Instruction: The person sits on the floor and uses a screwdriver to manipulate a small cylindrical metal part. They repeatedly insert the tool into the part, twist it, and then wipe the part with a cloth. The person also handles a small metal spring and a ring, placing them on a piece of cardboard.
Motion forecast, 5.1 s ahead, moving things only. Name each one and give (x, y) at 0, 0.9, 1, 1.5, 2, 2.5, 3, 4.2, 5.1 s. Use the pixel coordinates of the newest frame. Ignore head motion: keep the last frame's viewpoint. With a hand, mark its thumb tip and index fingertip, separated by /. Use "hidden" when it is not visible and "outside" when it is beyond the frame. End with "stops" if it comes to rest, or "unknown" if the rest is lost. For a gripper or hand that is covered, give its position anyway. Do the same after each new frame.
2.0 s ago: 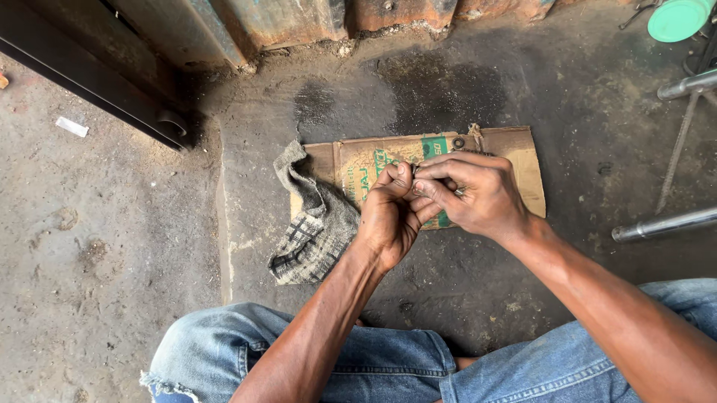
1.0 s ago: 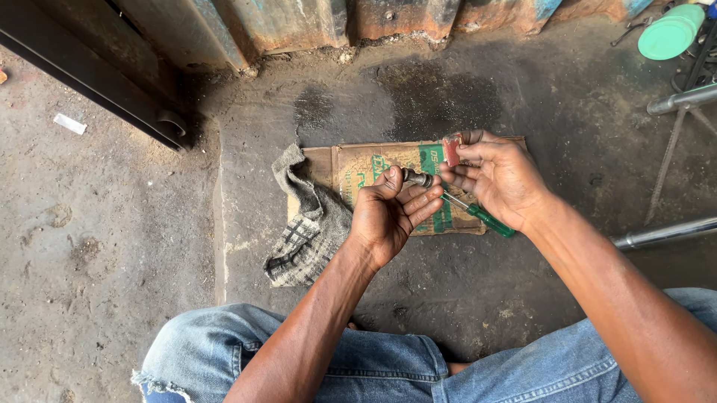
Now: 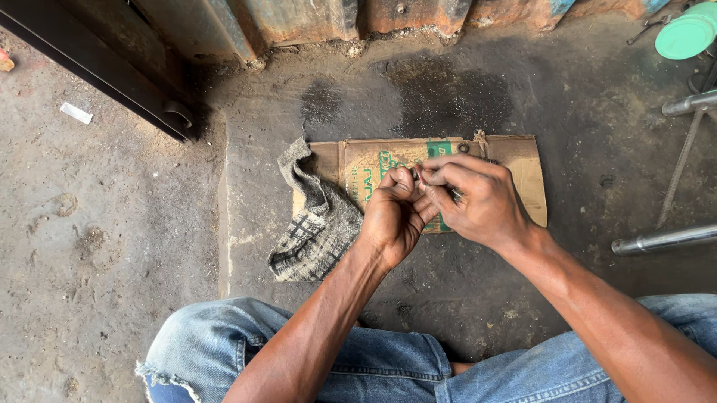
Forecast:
small piece of red sandpaper: (420, 172) (440, 164) (443, 163) (454, 158) (441, 175) (429, 186) (434, 182) (431, 183) (430, 189)
left hand: (407, 171)/(411, 172) (407, 173)/(409, 178) (401, 168)/(403, 169) (395, 158)/(405, 169) (411, 165)/(427, 162) (410, 173)/(427, 169) (411, 177)/(427, 173) (414, 174)/(419, 173) (412, 174)/(419, 178)
right hand: (426, 183)/(431, 182) (423, 203)/(425, 201) (424, 200)/(424, 195) (464, 156)/(459, 140) (444, 166)/(442, 155) (429, 176)/(429, 174) (432, 170)/(430, 169) (431, 170)/(432, 170) (428, 177)/(431, 176)

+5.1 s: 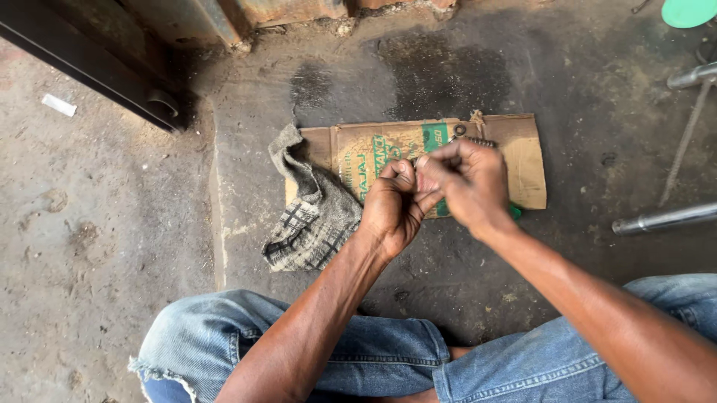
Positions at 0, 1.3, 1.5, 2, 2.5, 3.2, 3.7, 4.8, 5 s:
small cylindrical metal part: hidden (420, 164) (420, 164) (427, 162) (429, 162) (431, 160) (419, 158) (437, 171) (440, 175)
small piece of red sandpaper: (426, 177) (432, 163) (430, 168) (439, 158) (443, 153) (455, 147) (432, 162) (441, 158) (442, 160)
left hand: (408, 161)/(415, 165) (410, 163)/(414, 167) (411, 161)/(416, 162) (414, 161)/(420, 163) (414, 160)/(420, 161) (412, 154)/(419, 159) (412, 159)/(421, 158) (420, 165)/(423, 174) (424, 171)/(425, 176)
right hand: (424, 164)/(426, 163) (431, 147)/(436, 149) (431, 151)/(437, 156) (437, 141)/(443, 147) (443, 135)/(449, 146) (455, 126)/(457, 130) (433, 154)/(431, 149) (440, 142)/(442, 145) (441, 146)/(444, 148)

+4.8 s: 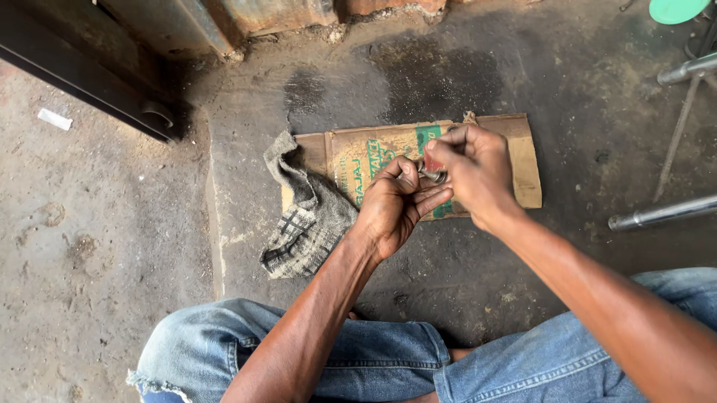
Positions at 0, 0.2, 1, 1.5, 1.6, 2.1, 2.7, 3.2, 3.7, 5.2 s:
small cylindrical metal part: (429, 174) (432, 177) (429, 177) (430, 177) (415, 173) (420, 162) (415, 162) (413, 167) (415, 169) (419, 159)
small piece of red sandpaper: (432, 160) (433, 163) (433, 167) (433, 163) (426, 183) (441, 158) (436, 158) (424, 172) (428, 167) (434, 169)
left hand: (412, 167)/(415, 176) (416, 173)/(417, 178) (412, 171)/(415, 174) (412, 167)/(413, 175) (409, 169)/(409, 171) (400, 152)/(412, 157) (397, 152)/(416, 148) (410, 166)/(409, 168) (407, 167)/(407, 170) (410, 159)/(408, 160)
right hand: (431, 145)/(433, 148) (432, 148)/(435, 151) (433, 153)/(437, 157) (433, 151)/(434, 152) (422, 166)/(426, 171) (440, 140)/(436, 137) (436, 143)/(435, 135) (424, 157)/(425, 159) (425, 151)/(425, 152) (445, 144)/(447, 131)

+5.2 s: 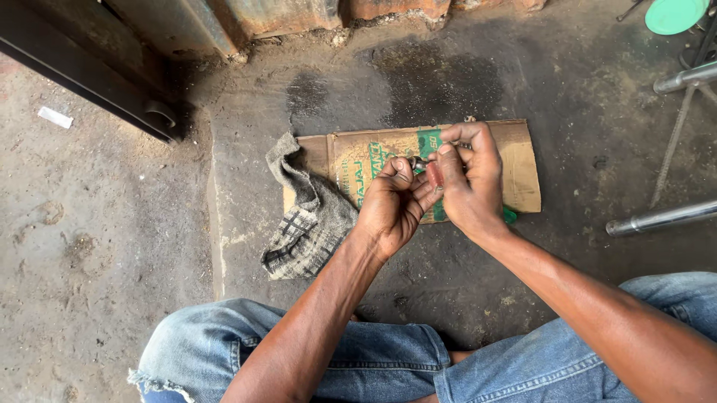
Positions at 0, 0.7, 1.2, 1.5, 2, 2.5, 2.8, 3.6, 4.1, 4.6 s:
small cylindrical metal part: (418, 163) (433, 182) (423, 174) (431, 176) (429, 164) (423, 172) (425, 171) (430, 167) hidden hidden
small piece of red sandpaper: (434, 174) (437, 167) (429, 177) (435, 171) (449, 160) (430, 178) (433, 181) (458, 157) hidden hidden
left hand: (409, 163)/(407, 164) (425, 184)/(426, 185) (417, 175)/(417, 176) (419, 178)/(419, 180) (406, 154)/(418, 152) (414, 153)/(418, 174) (419, 156)/(421, 178) (413, 156)/(417, 154) (425, 170)/(433, 166) (428, 175)/(430, 172)
right hand: (444, 149)/(446, 137) (445, 145)/(436, 144) (437, 153)/(430, 150) (445, 139)/(440, 134) (463, 134)/(461, 125) (438, 154)/(432, 147) (442, 156)/(437, 149) (470, 133)/(472, 118) (453, 150)/(451, 133) (452, 147)/(450, 136)

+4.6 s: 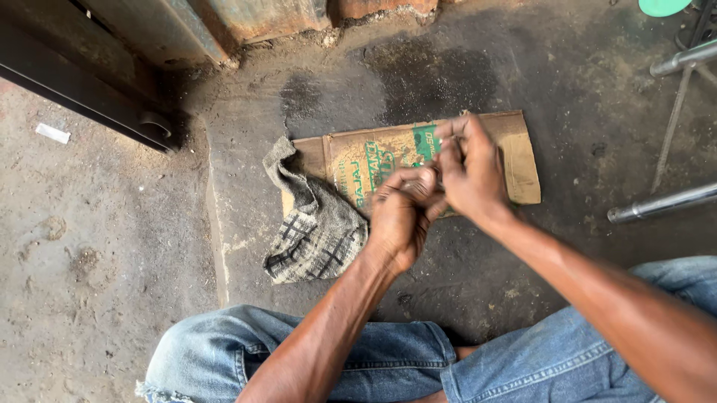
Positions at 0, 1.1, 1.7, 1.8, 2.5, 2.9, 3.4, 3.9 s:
left hand: (423, 173)/(424, 170) (414, 169)/(414, 169) (409, 164)/(409, 165) (408, 161)/(410, 163) (411, 165)/(410, 166) (419, 167)/(419, 168) (413, 169)/(414, 162) (418, 167)/(417, 167)
right hand: (445, 144)/(442, 132) (444, 140)/(437, 133) (440, 138)/(428, 130) (433, 151)/(423, 144) (438, 148)/(429, 139) (444, 143)/(437, 139) (436, 146)/(432, 128) (433, 151)/(426, 141)

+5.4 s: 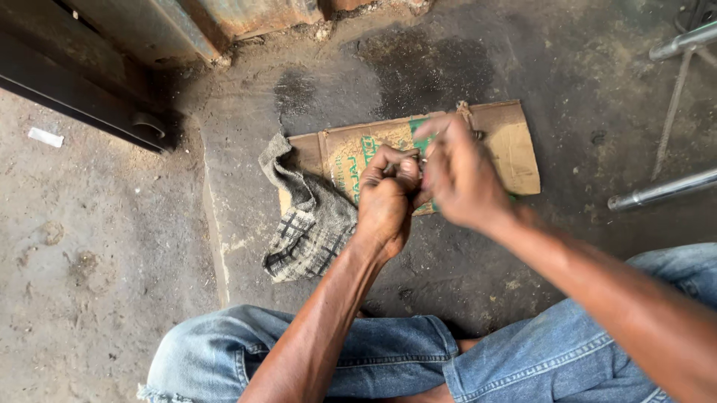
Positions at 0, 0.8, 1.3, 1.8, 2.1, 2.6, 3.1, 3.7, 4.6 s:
small cylindrical metal part: (421, 163) (430, 169) (430, 168) (430, 167) (424, 165) (415, 154) (407, 157) (414, 186) (397, 190)
small piece of red sandpaper: hidden (435, 164) (458, 147) (480, 129) (461, 149) (456, 130) (443, 136) (433, 155) hidden
left hand: (415, 158)/(412, 164) (415, 160)/(413, 165) (415, 156)/(413, 163) (405, 149)/(426, 150) (402, 150)/(427, 148) (423, 160)/(428, 134) (430, 164)/(409, 131) (428, 194)/(412, 164) (403, 200)/(395, 175)
right hand: (432, 149)/(424, 136) (449, 133)/(441, 118) (431, 158)/(421, 138) (486, 104)/(492, 81) (455, 131)/(458, 123) (458, 149)/(450, 122) (451, 137)/(445, 132) (436, 155)/(437, 145) (407, 192)/(404, 182)

